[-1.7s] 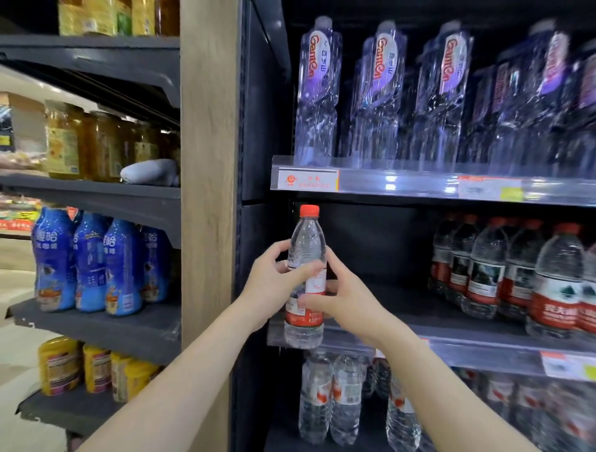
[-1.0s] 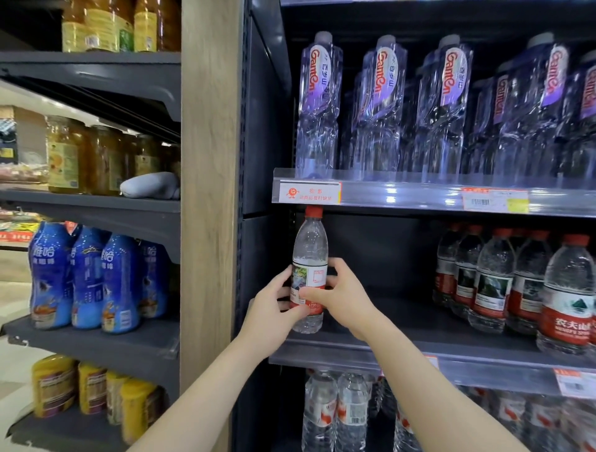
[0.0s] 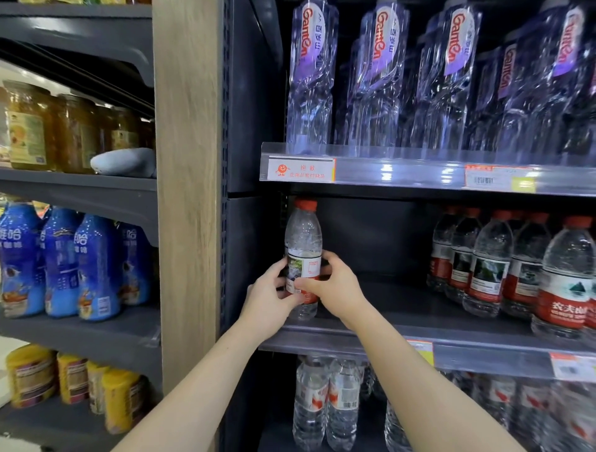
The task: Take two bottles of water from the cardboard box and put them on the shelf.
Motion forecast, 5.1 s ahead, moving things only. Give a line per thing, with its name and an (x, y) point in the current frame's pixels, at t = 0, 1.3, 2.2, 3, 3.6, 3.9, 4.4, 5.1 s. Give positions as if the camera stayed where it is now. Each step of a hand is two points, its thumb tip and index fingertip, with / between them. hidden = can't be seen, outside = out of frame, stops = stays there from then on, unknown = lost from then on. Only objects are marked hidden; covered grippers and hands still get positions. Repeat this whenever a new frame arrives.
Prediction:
left hand: (310, 295)/(294, 250) (293, 292)/(281, 249) (383, 381)/(376, 356) outside unknown
right hand: (295, 280)/(311, 250) (282, 283)/(296, 255) (399, 343)/(385, 310) unknown

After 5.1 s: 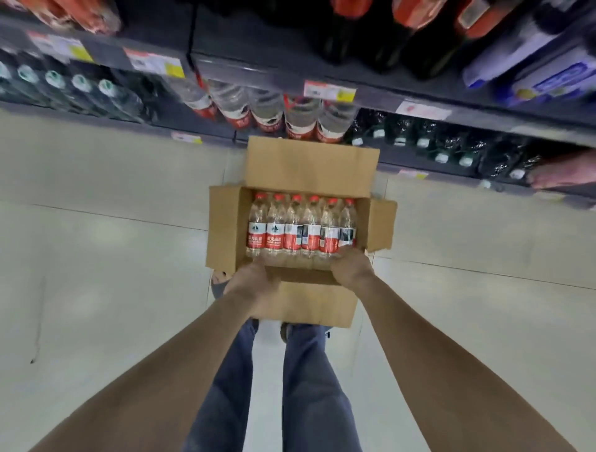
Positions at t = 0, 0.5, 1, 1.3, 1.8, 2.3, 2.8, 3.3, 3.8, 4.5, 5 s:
red-capped water bottle: (311, 227) (311, 227) (311, 227) (312, 228) (311, 232) (308, 234) (249, 189) hidden hidden hidden hidden
red-capped water bottle: (293, 226) (293, 226) (293, 226) (294, 227) (292, 230) (285, 225) (177, 168) hidden hidden hidden hidden
left hand: (274, 271)/(269, 260) (286, 236)/(277, 221) (302, 215)/(284, 207) (308, 223)/(279, 210) (307, 228)/(287, 215) (295, 234)/(281, 214) (202, 186)/(162, 137) unknown
right hand: (332, 260)/(335, 260) (317, 233)/(326, 219) (306, 217)/(319, 212) (306, 222)/(315, 214) (297, 229)/(310, 213) (302, 239)/(311, 224) (230, 202)/(252, 165) unknown

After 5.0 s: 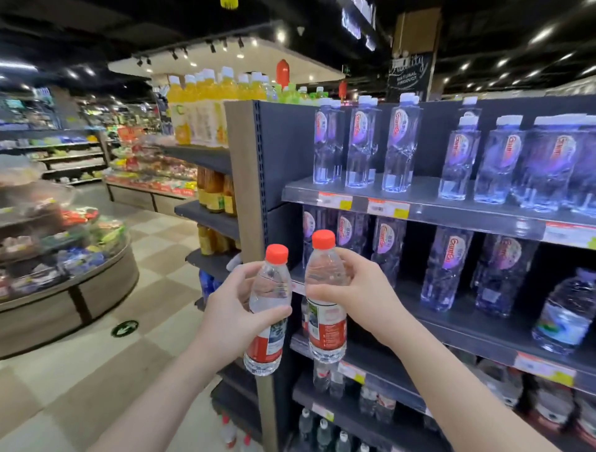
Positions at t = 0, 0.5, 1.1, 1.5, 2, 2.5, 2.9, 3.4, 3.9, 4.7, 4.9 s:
red-capped water bottle: (326, 298) (285, 285) (311, 361) (321, 364) (331, 327) (333, 321) (334, 321) (339, 310) (340, 305) (343, 301) (344, 300)
red-capped water bottle: (269, 311) (238, 284) (291, 359) (292, 377) (293, 370) (286, 371) (285, 372) (285, 370) (285, 369) (288, 364) (290, 358)
left hand: (288, 313)/(272, 270) (256, 289)/(246, 252) (302, 361)/(304, 334) (301, 371)/(303, 344) (299, 369)/(303, 335) (294, 371)/(297, 345) (291, 378)/(294, 348) (294, 380)/(294, 346) (298, 370)/(296, 348) (300, 358)/(302, 339) (300, 351)/(304, 329)
right hand: (309, 293)/(312, 261) (281, 284)/(286, 259) (311, 355)/(311, 343) (320, 351)/(322, 340) (329, 314)/(334, 306) (328, 312)/(338, 297) (329, 323)/(344, 305) (333, 314)/(346, 294) (336, 308)/(345, 292) (339, 305)/(346, 290) (339, 304)/(347, 288)

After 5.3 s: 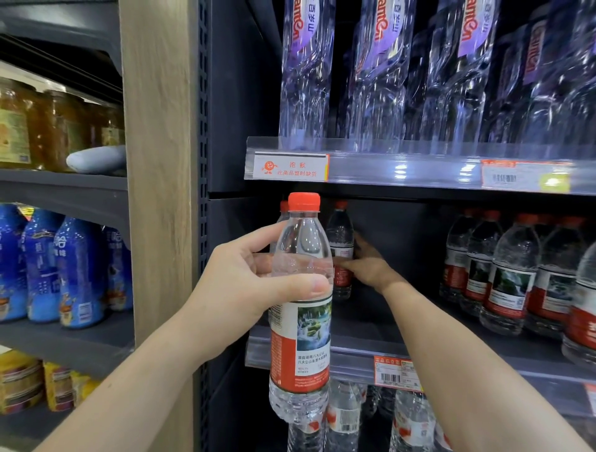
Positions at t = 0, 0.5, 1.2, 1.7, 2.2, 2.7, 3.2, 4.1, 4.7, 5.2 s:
red-capped water bottle: (302, 309) (351, 301) (352, 267) (343, 270) (342, 264) (341, 260) (342, 258) (342, 255) (340, 250) (338, 249)
left hand: (318, 292)/(317, 229) (365, 271)/(365, 238) (349, 294)/(326, 254) (345, 301)/(328, 266) (339, 295)/(335, 267) (336, 290)/(325, 260) (340, 286)/(333, 271) (339, 284)/(328, 274) (335, 280)/(327, 273) (342, 298)/(311, 264)
right hand: (329, 263)/(335, 234) (373, 275)/(355, 259) (341, 275)/(351, 249) (330, 284)/(346, 254) (336, 285)/(349, 250) (334, 276)/(352, 243) (337, 276)/(354, 242) (337, 274)/(352, 242) (333, 270)/(347, 244) (328, 271)/(343, 246)

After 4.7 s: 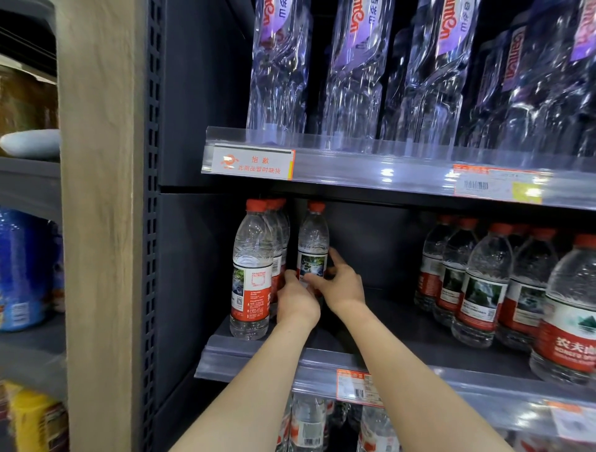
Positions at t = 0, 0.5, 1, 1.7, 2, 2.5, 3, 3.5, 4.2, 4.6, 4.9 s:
left hand: (307, 285)/(299, 277) (312, 304)/(283, 267) (326, 292)/(311, 277) (391, 429)/(383, 391) (467, 448)/(450, 392) unknown
right hand: (304, 275)/(321, 247) (299, 275)/(316, 249) (346, 294)/(355, 259) (481, 431)/(455, 364) outside unknown

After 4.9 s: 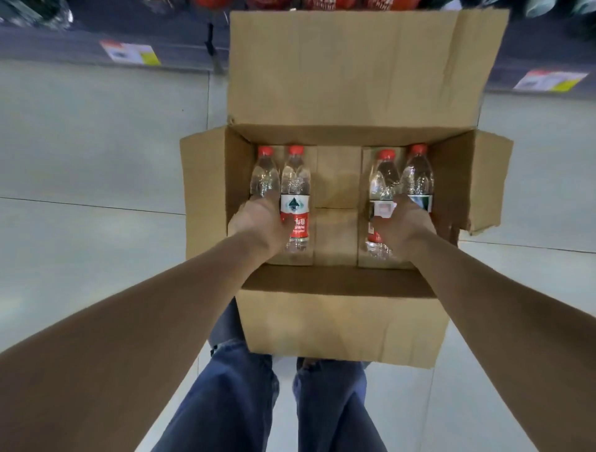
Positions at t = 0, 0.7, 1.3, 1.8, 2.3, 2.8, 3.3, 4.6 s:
red-capped water bottle: (295, 200) (310, 200) (294, 194) (145, 164) hidden hidden hidden hidden
red-capped water bottle: (383, 203) (355, 206) (347, 202) (227, 70) hidden hidden hidden hidden
left hand: (292, 213)/(281, 204) (330, 210)/(288, 185) (308, 212)/(286, 183) (165, 224)/(95, 129) unknown
right hand: (376, 215)/(397, 199) (339, 202)/(366, 193) (336, 207)/(356, 191) (205, 137)/(256, 35) unknown

